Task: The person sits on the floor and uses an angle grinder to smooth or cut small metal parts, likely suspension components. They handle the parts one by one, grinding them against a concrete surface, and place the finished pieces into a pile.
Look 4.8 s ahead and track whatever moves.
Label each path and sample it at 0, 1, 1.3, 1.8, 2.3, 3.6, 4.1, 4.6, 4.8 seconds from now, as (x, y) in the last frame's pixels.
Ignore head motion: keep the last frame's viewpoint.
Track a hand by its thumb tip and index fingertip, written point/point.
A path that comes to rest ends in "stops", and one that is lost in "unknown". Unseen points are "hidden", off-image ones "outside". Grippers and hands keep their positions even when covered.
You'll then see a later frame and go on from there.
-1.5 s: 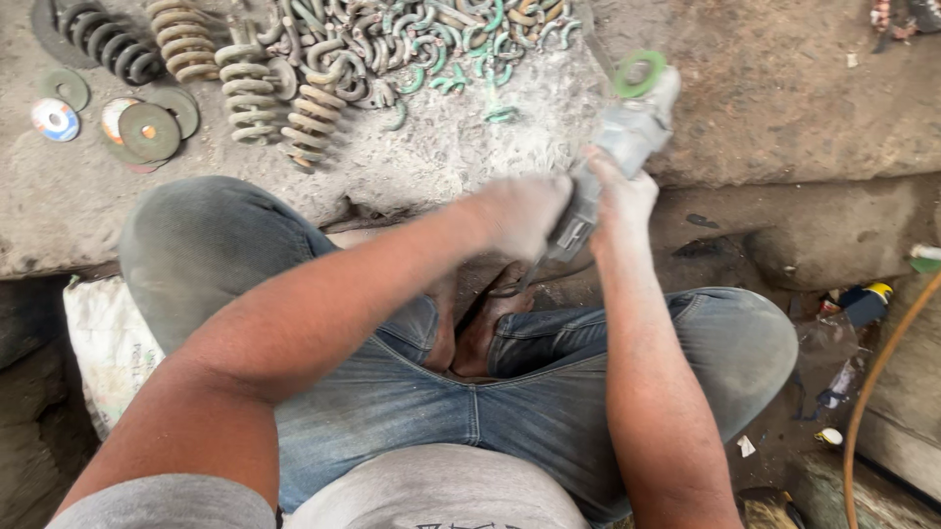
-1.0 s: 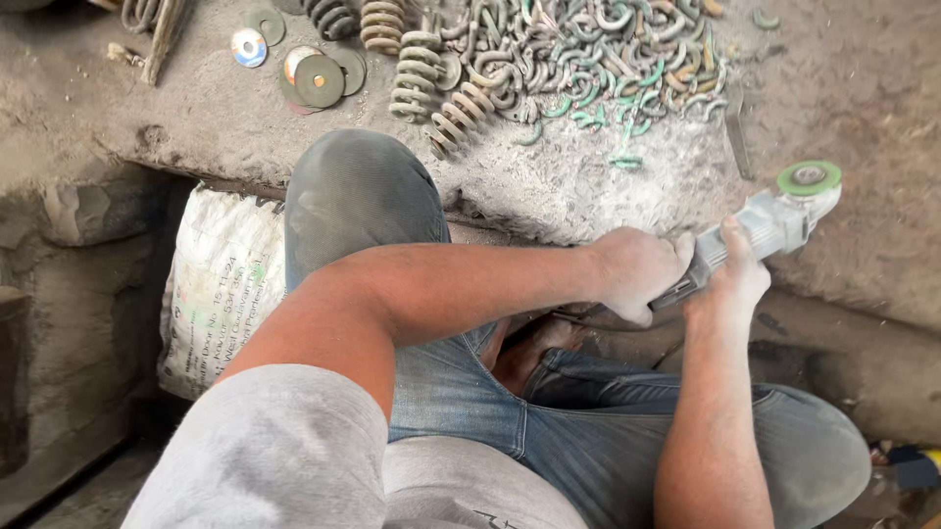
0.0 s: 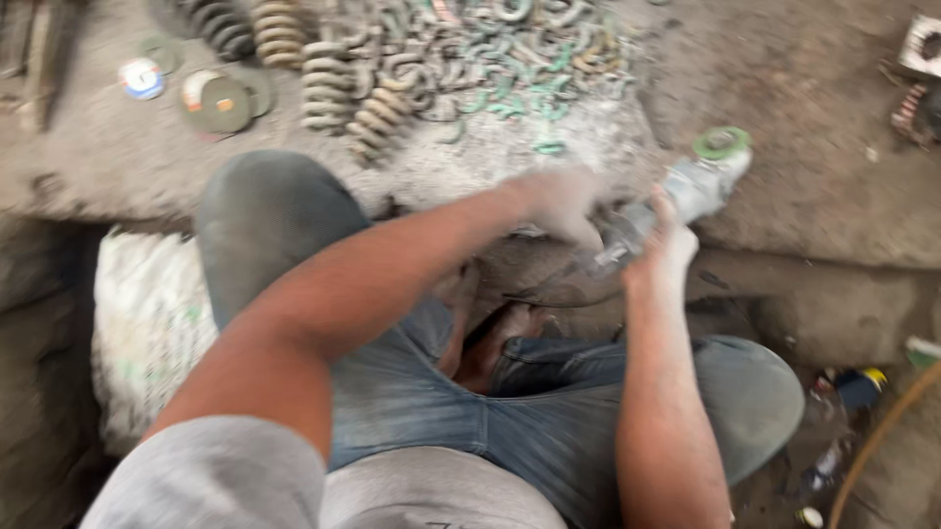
grey angle grinder with green disc: (673, 203) (650, 213) (661, 210) (708, 207) (715, 216) (669, 213) (586, 207) stops
left hand: (591, 245)/(624, 202) (521, 157)/(530, 138) (569, 199)/(570, 197) (601, 276)/(624, 234) (602, 269)/(624, 249) (533, 155)/(524, 157) (511, 144)/(517, 148) (524, 152)/(530, 146) (526, 157)/(524, 156)
right hand: (658, 191)/(656, 190) (642, 193)/(646, 190) (654, 194)/(658, 192) (700, 194)/(692, 188) (714, 200)/(705, 194) (656, 197)/(663, 192) (561, 215)/(568, 207) (570, 217)/(578, 209) (566, 222)/(576, 212)

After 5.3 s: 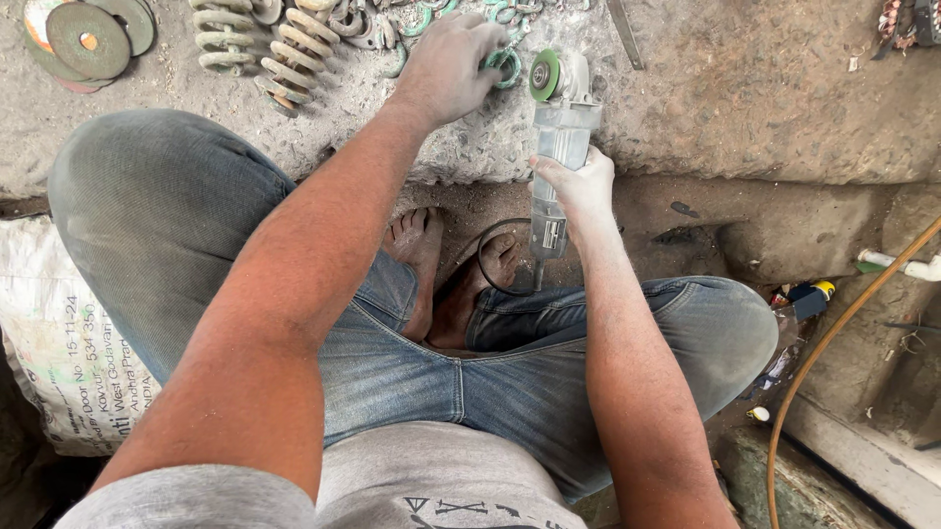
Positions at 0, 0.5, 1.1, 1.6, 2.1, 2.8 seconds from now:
left hand: (502, 71)/(500, 41) (525, 43)/(513, 28) (525, 43)/(507, 43) (526, 42)/(506, 45) (516, 18)/(502, 20) (531, 29)/(515, 29)

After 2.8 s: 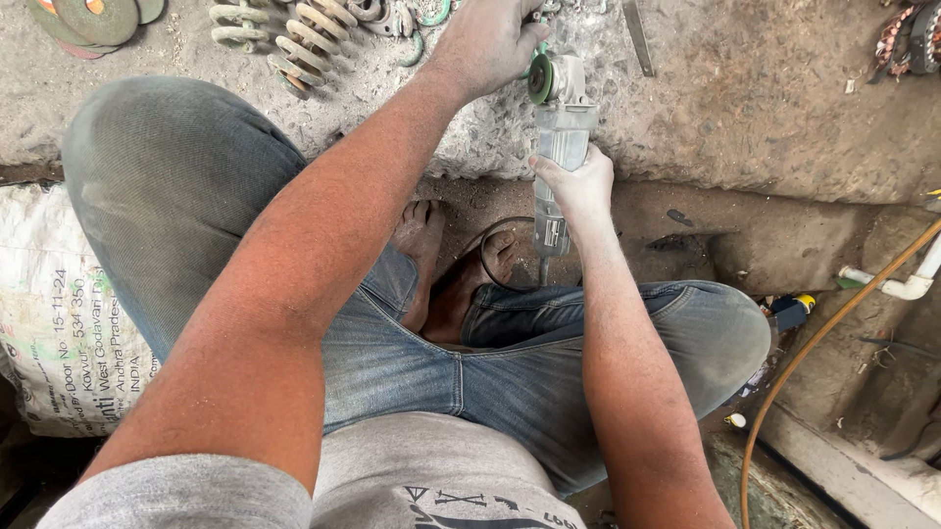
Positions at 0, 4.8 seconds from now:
green spring piece with metal rod: (535, 56) (513, 68)
left hand: (547, 29)/(531, 28) outside

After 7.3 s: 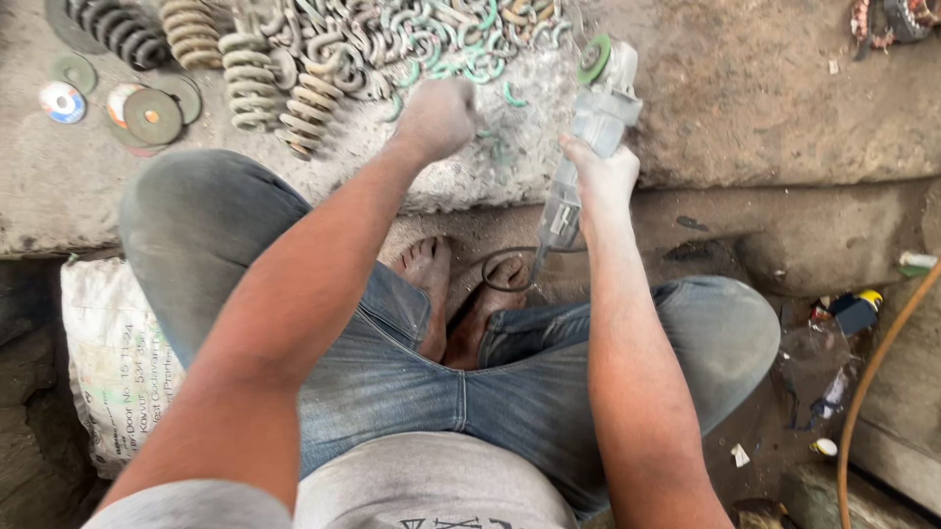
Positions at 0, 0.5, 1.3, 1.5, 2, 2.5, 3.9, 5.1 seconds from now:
grey angle grinder with green disc: (591, 135) (575, 143) (567, 145) (552, 155) (548, 162) (541, 165) (538, 170) (536, 172)
green spring piece with metal rod: (490, 141) (495, 121) (506, 103) (502, 102) (502, 108) (498, 111) hidden (496, 119)
left hand: (478, 102)/(467, 113) (457, 109)/(459, 114) (462, 107)/(467, 111) (454, 106)/(469, 104) (462, 113)/(472, 108) (463, 117)/(480, 103) (479, 127)/(478, 100) (464, 126)/(470, 111)
right hand: (566, 139)/(574, 131) (549, 147)/(556, 141) (541, 152)/(550, 144) (528, 166)/(538, 158) (525, 173)/(538, 164) (518, 177)/(528, 170) (516, 183)/(527, 172) (514, 184)/(524, 176)

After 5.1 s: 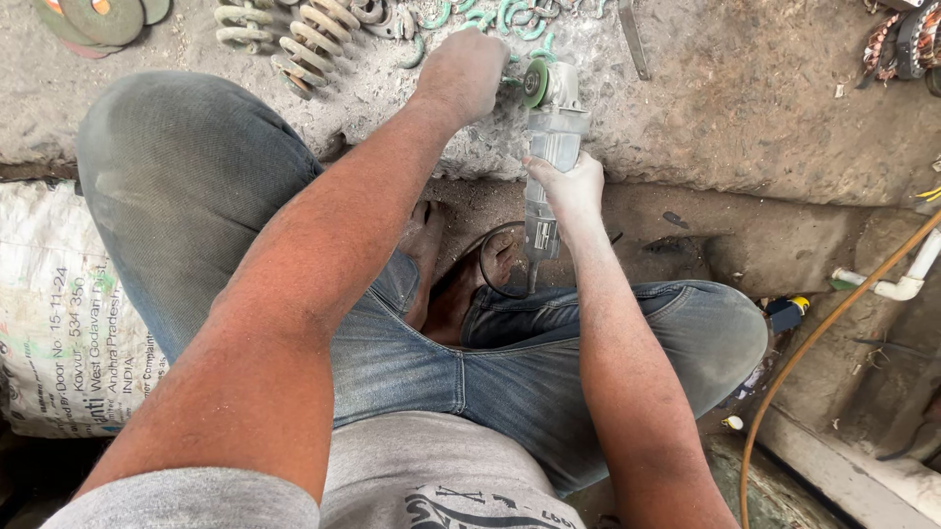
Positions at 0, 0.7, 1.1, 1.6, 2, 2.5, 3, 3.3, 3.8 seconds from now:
grey angle grinder with green disc: (551, 151) (551, 152) (549, 154) (583, 132) (609, 121) (649, 109) (722, 164) (724, 150) (724, 152)
left hand: (480, 86)/(488, 70) (492, 89)/(497, 69) (500, 90)/(497, 77) (491, 11)/(485, 13) (505, 122)/(507, 118) outside outside outside outside
right hand: (527, 161)/(537, 153) (528, 161)/(539, 153) (525, 163)/(539, 155) (557, 137)/(566, 131) (588, 118)/(595, 108) (635, 99)/(638, 94) (730, 148)/(715, 136) (735, 133)/(713, 124) (738, 134)/(717, 127)

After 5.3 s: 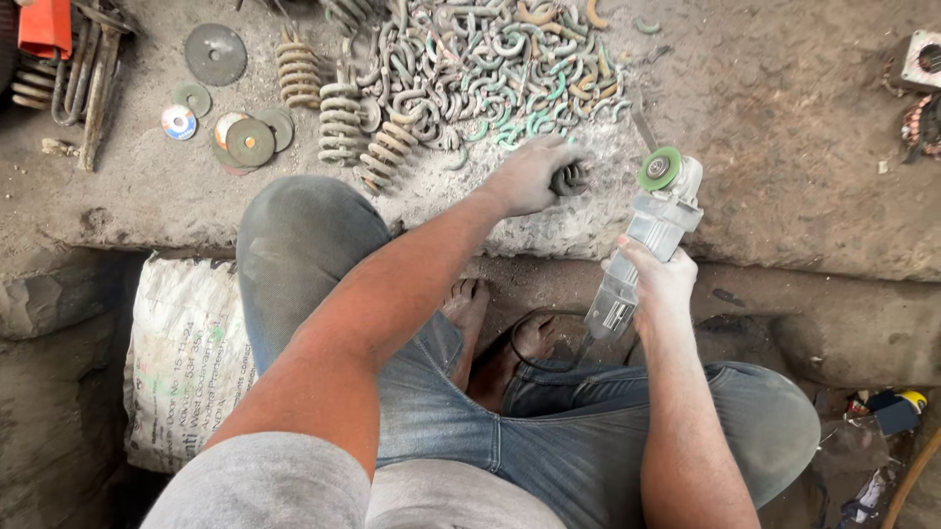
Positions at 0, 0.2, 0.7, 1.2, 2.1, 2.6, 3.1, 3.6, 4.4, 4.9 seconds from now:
grey angle grinder with green disc: (648, 240) (651, 234) (657, 234) (625, 241) (618, 236) (614, 248) (619, 232) (651, 234) (675, 233) (681, 234)
dark coil spring: (568, 178) (575, 193) (571, 170) (551, 168) (560, 165) (558, 171) (554, 147) (535, 161) stops
left hand: (560, 199)/(583, 161) (553, 204)/(582, 177) (563, 191)/(570, 164) (551, 197)/(559, 160) (549, 193)/(555, 159) (549, 192)/(562, 172) (553, 165)/(542, 140) (572, 192)/(589, 181) (589, 312)/(638, 237) (596, 310)/(636, 235)
right hand: (621, 239)/(631, 233) (624, 234)/(633, 227) (630, 233)/(641, 224) (599, 247)/(612, 236) (594, 240)/(607, 228) (588, 249)/(602, 239) (600, 232)/(610, 221) (636, 221)/(640, 219) (656, 220)/(657, 220) (662, 221)/(660, 219)

